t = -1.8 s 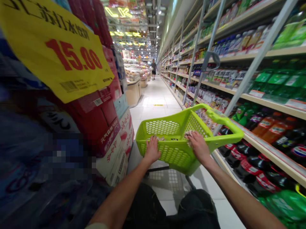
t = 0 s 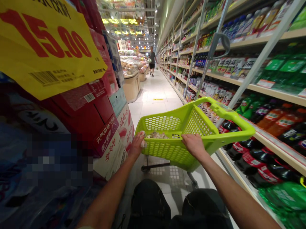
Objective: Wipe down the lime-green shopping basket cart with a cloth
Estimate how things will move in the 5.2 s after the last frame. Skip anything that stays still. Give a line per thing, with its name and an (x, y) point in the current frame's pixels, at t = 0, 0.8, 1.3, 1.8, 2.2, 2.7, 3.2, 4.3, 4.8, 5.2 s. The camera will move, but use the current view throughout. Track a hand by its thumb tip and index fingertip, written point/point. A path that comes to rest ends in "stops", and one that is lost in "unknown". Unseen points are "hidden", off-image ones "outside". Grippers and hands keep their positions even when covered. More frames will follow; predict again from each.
lime-green shopping basket cart: (184, 137) (182, 137) (183, 137) (177, 134) (175, 135) (178, 136) (178, 136) (176, 134) stops
pale patterned wiping cloth: (142, 140) (160, 139) (151, 143) (184, 132) (229, 126) (197, 133) (189, 134) (234, 123) (234, 121) (229, 122)
left hand: (144, 141)/(146, 137) (156, 141)/(160, 136) (152, 141)/(155, 136) (181, 142)/(179, 128) (163, 148)/(164, 136) (197, 141)/(194, 130) (193, 126)/(201, 132) (172, 148)/(172, 135) stops
right hand: (182, 139)/(182, 138) (184, 140)/(184, 139) (185, 140)/(185, 139) (185, 132)/(184, 126) (232, 135)/(225, 127) (206, 129)/(201, 131) (186, 144)/(185, 130) (230, 132)/(221, 125) (228, 131)/(221, 123) (225, 134)/(219, 125)

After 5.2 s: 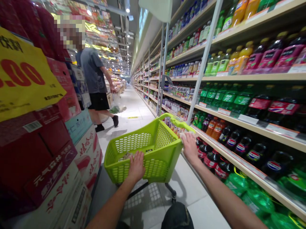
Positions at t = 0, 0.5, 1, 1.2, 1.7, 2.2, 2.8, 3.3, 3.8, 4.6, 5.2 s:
lime-green shopping basket cart: (143, 151) (146, 149) (147, 147) (147, 148) (148, 148) (149, 148) (148, 145) (148, 145) (148, 146) stops
pale patterned wiping cloth: (184, 135) (159, 146) (150, 150) (160, 143) (130, 155) (141, 170) (156, 150) (163, 149) (174, 151) (188, 127) (170, 141)
left hand: (142, 167)/(143, 153) (137, 171)/(140, 154) (130, 173)/(131, 156) (123, 175)/(124, 159) (108, 183)/(108, 167) (111, 179)/(116, 163) (133, 170)/(135, 154) (141, 168)/(142, 153) (143, 167)/(145, 153) (142, 169)/(144, 154) (135, 170)/(137, 154)
right hand: (182, 145)/(178, 138) (164, 152)/(158, 147) (156, 155)/(150, 151) (158, 152)/(153, 147) (130, 164)/(126, 159) (141, 175)/(135, 171) (158, 162)/(152, 155) (166, 158)/(160, 152) (176, 156)/(170, 151) (189, 137)/(185, 130) (173, 146)/(167, 142)

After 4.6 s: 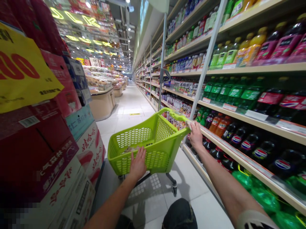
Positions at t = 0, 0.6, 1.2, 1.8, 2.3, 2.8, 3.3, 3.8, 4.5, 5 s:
lime-green shopping basket cart: (146, 143) (147, 144) (149, 143) (152, 140) (153, 139) (158, 136) (159, 137) (158, 136) stops
pale patterned wiping cloth: (191, 124) (172, 138) (172, 132) (147, 147) (151, 152) (166, 157) (160, 156) (163, 155) (170, 165) (171, 168)
left hand: (143, 165)/(145, 150) (136, 167)/(138, 151) (130, 169)/(130, 152) (129, 173)/(129, 156) (135, 176)/(138, 159) (143, 168)/(146, 155) (143, 169)/(150, 156) (142, 169)/(150, 156) (145, 171)/(152, 158) (145, 173)/(152, 158)
right hand: (191, 134)/(188, 127) (174, 143)/(168, 139) (170, 141)/(164, 137) (150, 153)/(144, 149) (152, 160)/(145, 156) (162, 168)/(157, 159) (160, 165)/(155, 157) (160, 166)/(154, 159) (171, 171)/(164, 165) (175, 170)/(170, 163)

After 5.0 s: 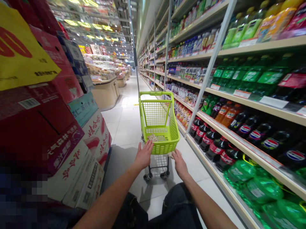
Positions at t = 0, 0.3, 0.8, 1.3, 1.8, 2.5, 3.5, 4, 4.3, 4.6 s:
lime-green shopping basket cart: (159, 123) (159, 123) (158, 123) (158, 123) (156, 123) (158, 124) (160, 123) (160, 125) (156, 127) (152, 129)
pale patterned wiping cloth: (172, 154) (171, 146) (158, 155) (157, 156) (175, 138) (161, 141) (170, 140) (184, 137) (182, 147) (187, 144)
left hand: (147, 157)/(153, 144) (146, 156)/(151, 142) (141, 158)/(147, 144) (144, 155)/(149, 142) (144, 154)/(149, 141) (145, 156)/(150, 143) (147, 152)/(150, 141) (167, 160)/(169, 148) (150, 146)/(156, 134) (139, 140)/(146, 128)
right hand: (177, 156)/(172, 149) (173, 155)/(167, 148) (156, 159)/(151, 154) (160, 155)/(155, 149) (174, 147)/(169, 140) (165, 150)/(159, 144) (172, 148)/(167, 141) (187, 144)/(182, 138) (180, 157)/(177, 145) (182, 152)/(180, 140)

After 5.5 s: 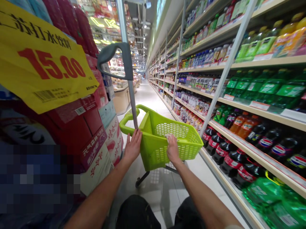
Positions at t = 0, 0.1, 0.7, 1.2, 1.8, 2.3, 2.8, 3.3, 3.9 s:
pale patterned wiping cloth: (169, 137) (155, 134) (166, 137) (183, 140) (195, 153) (185, 155) (174, 157) (171, 159) (158, 157)
left hand: (137, 144)/(142, 133) (137, 144)/(141, 133) (148, 144)/(152, 135) (152, 148)/(157, 137) (153, 149)/(156, 138) (155, 154)/(159, 143) (151, 159)/(155, 148) (145, 160)/(150, 148) (137, 162)/(141, 149)
right hand: (167, 143)/(163, 135) (155, 141)/(152, 133) (171, 146)/(166, 139) (187, 149)/(182, 143) (195, 161)/(191, 155) unknown

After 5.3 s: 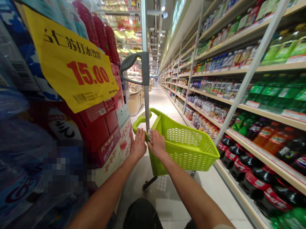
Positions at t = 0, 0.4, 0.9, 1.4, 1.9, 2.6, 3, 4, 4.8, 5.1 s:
lime-green shopping basket cart: (175, 144) (175, 142) (173, 141) (172, 140) (174, 142) (175, 143) (176, 143) (177, 137) (172, 134) (169, 134)
pale patterned wiping cloth: (151, 135) (163, 134) (190, 145) (213, 150) (198, 148) (148, 130) (153, 134) (166, 154) (169, 136) (172, 137)
left hand: (143, 143)/(145, 131) (146, 144)/(146, 132) (157, 147)/(161, 136) (165, 151)/(166, 138) (167, 153)/(169, 141) (138, 142)/(140, 128) (142, 143)/(143, 128) (152, 147)/(154, 132) (155, 144)/(158, 133) (153, 144)/(153, 130)
right hand: (151, 140)/(151, 131) (163, 141)/(163, 132) (186, 149)/(182, 141) (209, 157)/(207, 147) (198, 155)/(195, 147) (152, 132)/(143, 127) (158, 140)/(151, 134) (168, 161)/(164, 152) (173, 138)/(170, 130) (172, 142)/(169, 133)

